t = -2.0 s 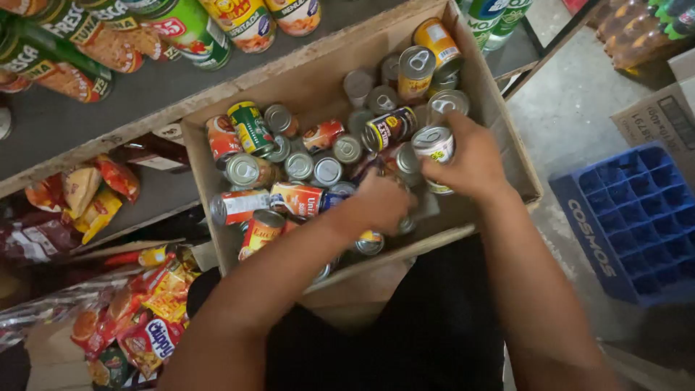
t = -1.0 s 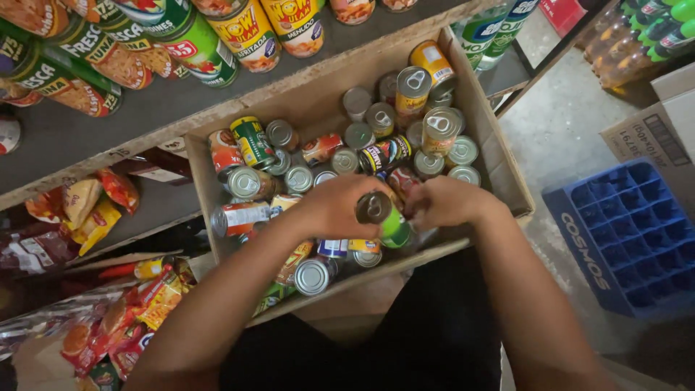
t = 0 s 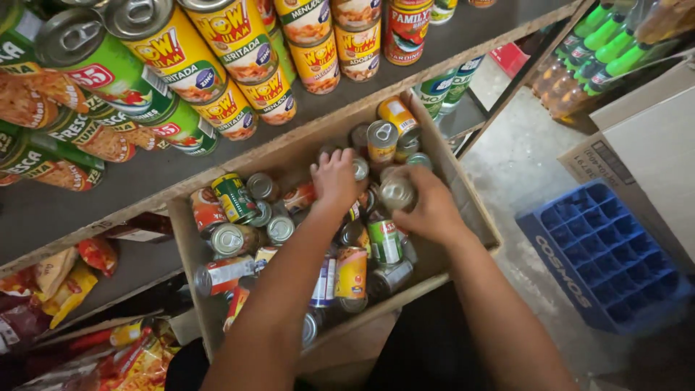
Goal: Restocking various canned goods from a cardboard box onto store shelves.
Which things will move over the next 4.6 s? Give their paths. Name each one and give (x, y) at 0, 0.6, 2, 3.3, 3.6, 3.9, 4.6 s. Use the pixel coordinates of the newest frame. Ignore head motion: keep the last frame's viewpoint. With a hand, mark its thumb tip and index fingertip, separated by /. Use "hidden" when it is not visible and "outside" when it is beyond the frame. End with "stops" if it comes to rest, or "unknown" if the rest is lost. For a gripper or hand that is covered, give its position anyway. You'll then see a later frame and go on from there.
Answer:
light green can: (358, 171) (332, 199) hidden hidden hidden hidden hidden
orange-label pull-tab can: (396, 194) (364, 210) hidden hidden hidden hidden hidden
yellow Wow Ulam can: (381, 142) (377, 150) (193, 224) (408, 18) (414, 9) outside outside
yellow Wow Ulam can: hidden (302, 227) (233, 254) (383, 100) (383, 93) (382, 80) (385, 68)
stack of two yellow Wow Ulam cans: (311, 43) (311, 43) (311, 43) outside outside outside outside
left hand: (364, 182)/(350, 155) (289, 223)/(282, 197) (269, 269)/(236, 219) (335, 83)/(334, 56) (338, 77)/(330, 50) (346, 77)/(322, 20) (340, 41)/outside
right hand: (394, 212)/(396, 173) (368, 168)/(392, 123) (180, 259)/(186, 168) (379, 90)/(401, 55) (382, 82)/(400, 52) (380, 72)/(400, 37) (377, 63)/(405, 19)

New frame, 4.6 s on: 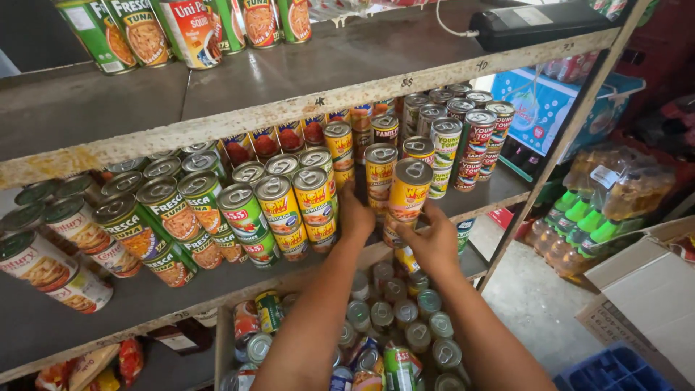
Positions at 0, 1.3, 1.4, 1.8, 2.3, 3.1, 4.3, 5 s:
yellow Wow Ulam can: (409, 188) (405, 192) (404, 191) (390, 185) (373, 175) (358, 168) (340, 164) (327, 159)
yellow Wow Ulam can: (399, 228) (396, 229) (395, 228) (386, 224) (374, 212) (365, 202) (343, 196) (334, 190)
stack of two yellow Wow Ulam cans: (341, 155) (309, 144) stops
stack of two yellow adobo cans: (380, 179) (361, 164) (360, 163) (345, 168) (335, 144) stops
left hand: (367, 204)/(348, 178) (358, 199)/(347, 182) (359, 201)/(348, 188) (364, 200)/(349, 181) (352, 190)/(368, 192) (346, 195)/(354, 195) (361, 215)/(349, 188) (363, 211)/(337, 187)
right hand: (394, 225)/(410, 202) (391, 228)/(408, 203) (390, 227)/(409, 203) (382, 222)/(400, 196) (366, 211)/(377, 187) (354, 203)/(361, 185) (354, 203)/(360, 179) (349, 209)/(347, 186)

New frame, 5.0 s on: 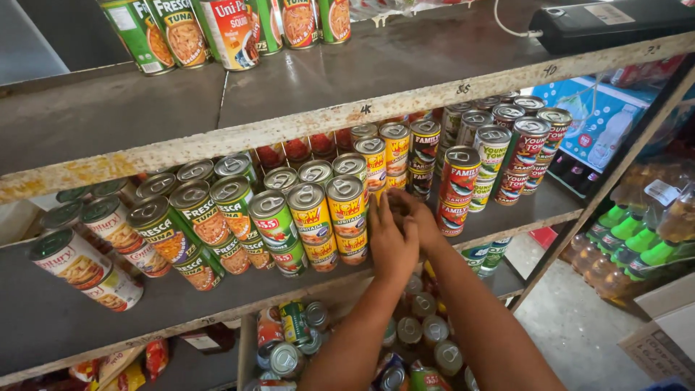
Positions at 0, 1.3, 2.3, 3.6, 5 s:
stack of two yellow menudo cans: (349, 219) (349, 219) (392, 211) (407, 170) (400, 164)
stack of two yellow afritada cans: (314, 227) (314, 227) (314, 227) (314, 227) (370, 216)
left hand: (408, 218)/(381, 192) (397, 286)/(396, 268) (402, 286)/(382, 244) (421, 253)/(406, 210) (367, 277)/(350, 244)
right hand: (389, 215)/(388, 191) (403, 205)/(404, 202) (390, 250)/(400, 225) (407, 212)/(411, 207) (365, 253)/(381, 226)

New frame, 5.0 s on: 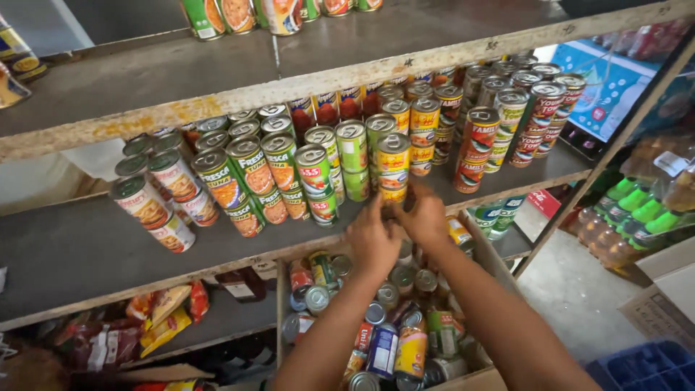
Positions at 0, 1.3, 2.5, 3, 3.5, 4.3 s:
stack of two yellow afritada cans: (393, 171) (413, 153) (413, 146) stops
stack of two green Fresca sardine cans: (379, 133) (386, 142) (380, 148) stops
pale green Young's Town can: (323, 144) (323, 144) (328, 155) (327, 150) (330, 138) (370, 169)
stack of two green 555 cans: (317, 186) (317, 186) (317, 186) (316, 196) (314, 200) (311, 181)
left hand: (391, 223)/(376, 194) (395, 180)/(371, 159) (322, 150)/(315, 127) (330, 163)/(325, 136) (336, 153)/(328, 128) (376, 180)/(351, 163)
right hand: (389, 203)/(403, 180) (412, 185)/(427, 154) (360, 207)/(365, 194) (310, 218)/(335, 177) (312, 216)/(332, 187) (359, 201)/(374, 166)

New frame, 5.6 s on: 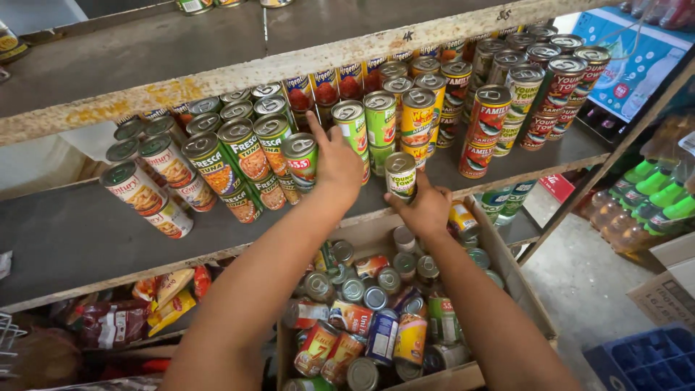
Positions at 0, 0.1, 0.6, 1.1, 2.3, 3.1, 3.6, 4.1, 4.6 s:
pale green Young's Town can: (401, 176) (403, 175) (412, 171) (401, 144) (479, 124) (583, 94) (565, 97) stops
pale green Young's Town can: hidden hidden (377, 183) (384, 183) (454, 170) (549, 141) (539, 140) stops
left hand: (347, 165)/(337, 159) (361, 173)/(351, 168) (375, 190)/(381, 172) (391, 192)/(365, 165) (459, 180)/(441, 139) (495, 163)/(467, 138) (489, 166)/(465, 144) (408, 185)/(397, 167) (369, 179)/(329, 153)
right hand: (386, 200)/(412, 171) (386, 197)/(414, 170) (394, 189)/(413, 170) (387, 168)/(400, 141) (451, 164)/(474, 138) (550, 122)/(579, 101) (537, 127)/(569, 111) (465, 182)/(481, 163) (378, 179)/(397, 140)

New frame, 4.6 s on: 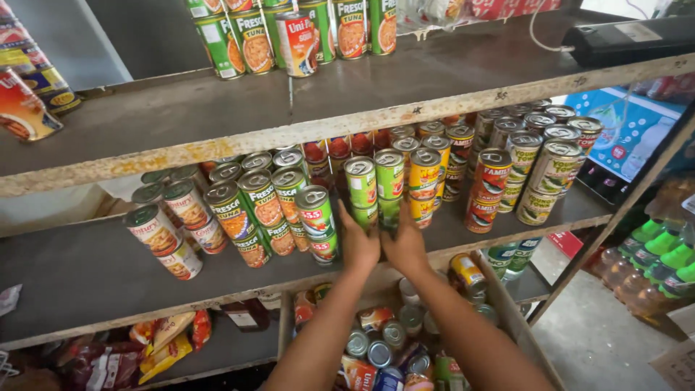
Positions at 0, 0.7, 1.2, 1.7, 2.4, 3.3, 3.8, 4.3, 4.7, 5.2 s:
stack of two green Fresca sardine cans: (390, 188) (382, 178) (363, 179) (363, 179) (363, 179) (363, 179) (381, 177) (368, 206) (354, 225) (268, 255)
stack of two green Fresca sardine cans: (363, 194) (364, 195) (385, 200) (353, 227) (263, 234) stops
left hand: (373, 230)/(336, 203) (375, 224)/(343, 202) (383, 228)/(362, 205) (350, 267)/(324, 229) (278, 263)/(249, 240) (372, 262)/(360, 236) (393, 203)/(366, 184) (378, 235)/(356, 209) (358, 256)/(338, 222) (302, 290)/(264, 250)
right hand: (382, 231)/(401, 195) (382, 225)/(394, 195) (379, 226)/(394, 199) (338, 252)/(356, 223) (311, 254)/(331, 229) (393, 229)/(393, 220) (401, 228)/(402, 223) (378, 229)/(386, 211) (358, 249)/(368, 224) (283, 284)/(293, 250)

